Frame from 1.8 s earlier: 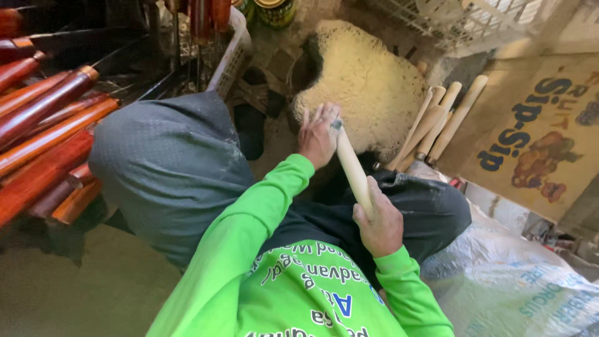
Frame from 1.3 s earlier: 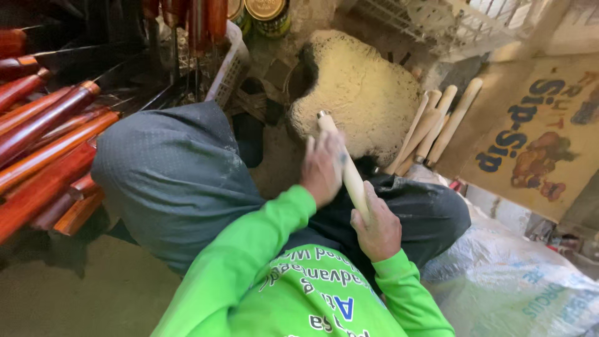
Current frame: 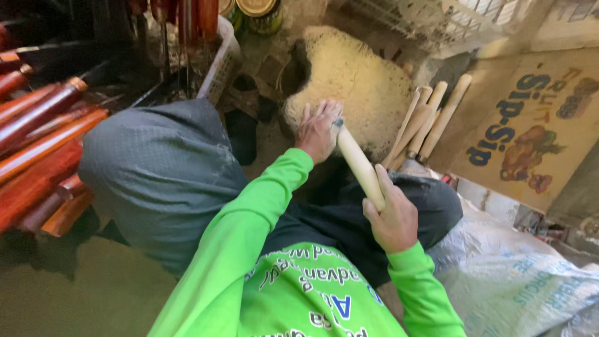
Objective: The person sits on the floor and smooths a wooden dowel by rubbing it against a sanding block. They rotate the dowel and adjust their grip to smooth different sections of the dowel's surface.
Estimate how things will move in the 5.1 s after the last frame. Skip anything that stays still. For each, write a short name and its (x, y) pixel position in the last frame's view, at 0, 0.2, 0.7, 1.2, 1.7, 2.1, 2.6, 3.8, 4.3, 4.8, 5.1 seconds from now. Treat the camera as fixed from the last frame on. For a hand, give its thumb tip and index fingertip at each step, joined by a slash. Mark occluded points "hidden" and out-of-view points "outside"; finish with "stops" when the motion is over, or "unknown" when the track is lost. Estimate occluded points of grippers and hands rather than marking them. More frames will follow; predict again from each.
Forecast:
small piece of sandpaper: hidden hidden hidden hidden hidden hidden (362, 154) (365, 144) (365, 149) (350, 129) (350, 136)
left hand: (347, 114)/(349, 91) (355, 148)/(363, 123) (355, 147)/(359, 122) (352, 132)/(355, 110) (352, 129)/(358, 103) (353, 122)/(358, 98) (364, 157)/(374, 131) (363, 144)/(371, 125) (365, 152)/(373, 128) (359, 147)/(368, 124) (349, 109)/(352, 86)
right hand: (367, 202)/(381, 166) (364, 204)/(377, 167) (365, 202)/(379, 168) (367, 199)/(379, 170) (380, 196)/(379, 174) (386, 192)/(377, 175) (374, 193)/(382, 167) (382, 191)/(382, 170) (377, 191)/(382, 171) (374, 193)/(381, 170) (378, 194)/(372, 175)

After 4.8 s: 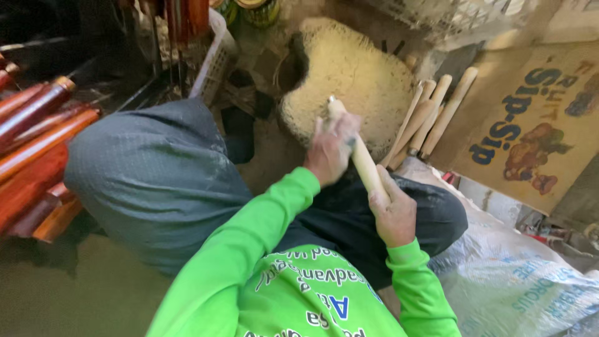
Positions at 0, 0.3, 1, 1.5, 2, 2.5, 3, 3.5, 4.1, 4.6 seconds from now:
pale wooden dowel: (359, 154) (357, 157) (348, 156) (345, 153) (345, 155) (348, 156) (341, 155) (337, 157) (345, 148) (360, 128)
small piece of sandpaper: (349, 126) (350, 133) (351, 148) (349, 146) (347, 146) (345, 147) (344, 147) hidden hidden hidden
left hand: (358, 145)/(368, 121) (349, 105)/(352, 81) (354, 150)/(360, 130) (348, 152)/(356, 128) (348, 144)/(354, 122) (349, 154)/(355, 129) (341, 149)/(345, 125) (335, 146)/(340, 125) (337, 120)/(342, 100) (345, 105)/(349, 87)
right hand: (374, 192)/(381, 167) (378, 193)/(372, 172) (355, 201)/(369, 166) (354, 203)/(366, 165) (353, 204)/(363, 167) (361, 203)/(371, 168) (354, 205)/(360, 167) (349, 206)/(355, 168) (361, 188)/(368, 153) (389, 129)/(387, 109)

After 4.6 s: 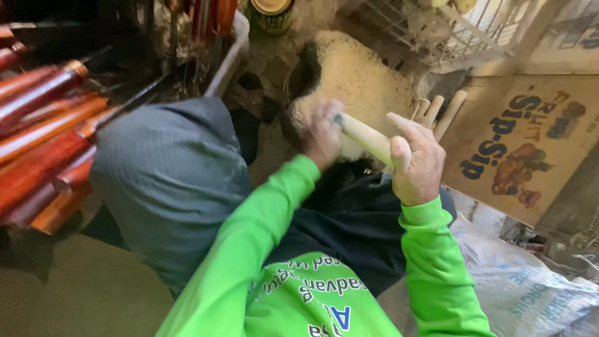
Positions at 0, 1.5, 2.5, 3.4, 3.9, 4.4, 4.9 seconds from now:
pale wooden dowel: (364, 137) (366, 117) (354, 127) (369, 123) (375, 123) (377, 120) (379, 118)
small piece of sandpaper: hidden (339, 99) (384, 107) (411, 155) (412, 153) (421, 143) (431, 134)
left hand: (349, 115)/(353, 98) (342, 100)/(349, 88) (370, 94)/(380, 108) (415, 136)/(404, 95) (428, 129)/(420, 115) (433, 124)/(428, 110) (430, 132)/(431, 111)
right hand: (396, 138)/(393, 120) (380, 132)/(385, 103) (393, 112)/(378, 93) (401, 159)/(421, 126) (414, 167)/(425, 135) (425, 152)/(433, 123) (423, 151)/(436, 121)

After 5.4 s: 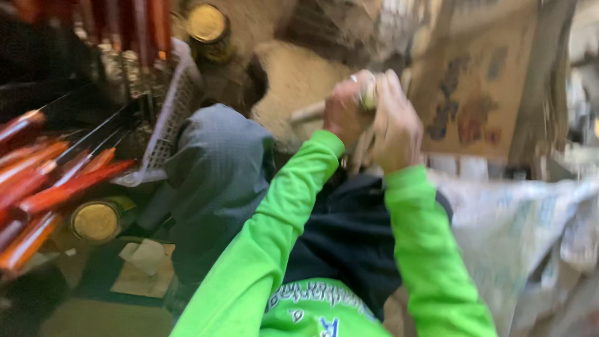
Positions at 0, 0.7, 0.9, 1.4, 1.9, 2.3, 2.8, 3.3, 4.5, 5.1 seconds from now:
small piece of sandpaper: (374, 98) (369, 100) (373, 95) (383, 83) (372, 105) (366, 98) hidden hidden hidden hidden
right hand: (379, 112)/(372, 86) (376, 117)/(375, 88) (379, 115)/(377, 81) (392, 105)/(387, 80) (370, 117)/(369, 88) (370, 117)/(372, 82) (367, 113)/(370, 80) (371, 117)/(376, 84) (370, 113)/(372, 81) (367, 118)/(369, 84)

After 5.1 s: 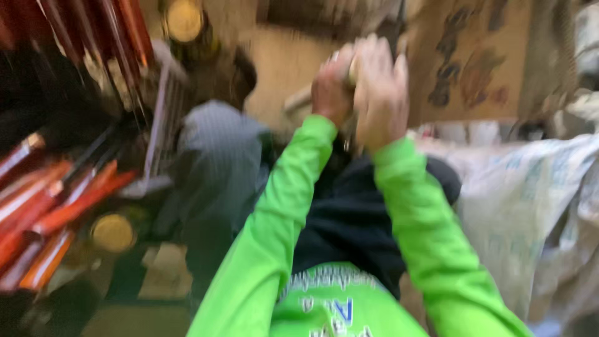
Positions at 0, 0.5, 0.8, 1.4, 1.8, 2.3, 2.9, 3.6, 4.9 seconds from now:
left hand: (371, 76)/(366, 63) (366, 64)/(354, 59) (371, 67)/(358, 60) (375, 70)/(373, 59) (375, 68)/(370, 61) (376, 70)/(374, 53) (376, 71)/(375, 61) (374, 67)/(370, 59) (374, 72)/(364, 64)
right hand: (361, 95)/(359, 59) (381, 72)/(378, 47) (362, 89)/(359, 59) (358, 89)/(357, 54) (361, 86)/(362, 51) (363, 89)/(363, 54) (366, 90)/(365, 55) (365, 90)/(365, 55) (366, 96)/(364, 59)

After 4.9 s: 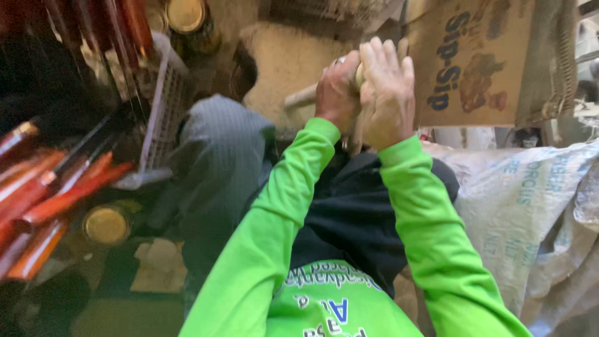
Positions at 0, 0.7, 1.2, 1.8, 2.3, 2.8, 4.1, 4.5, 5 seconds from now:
left hand: (376, 71)/(366, 63) (377, 73)/(366, 68) (377, 76)/(373, 59) (377, 75)/(366, 68) (369, 78)/(359, 73) (376, 82)/(373, 66) (373, 73)/(365, 68) (368, 78)/(359, 73) (371, 82)/(369, 71)
right hand: (366, 95)/(366, 58) (373, 98)/(371, 59) (371, 90)/(370, 54) (370, 91)/(366, 59) (385, 119)/(387, 82) (363, 98)/(364, 61) (372, 112)/(373, 78) (367, 108)/(367, 75) (364, 92)/(363, 59)

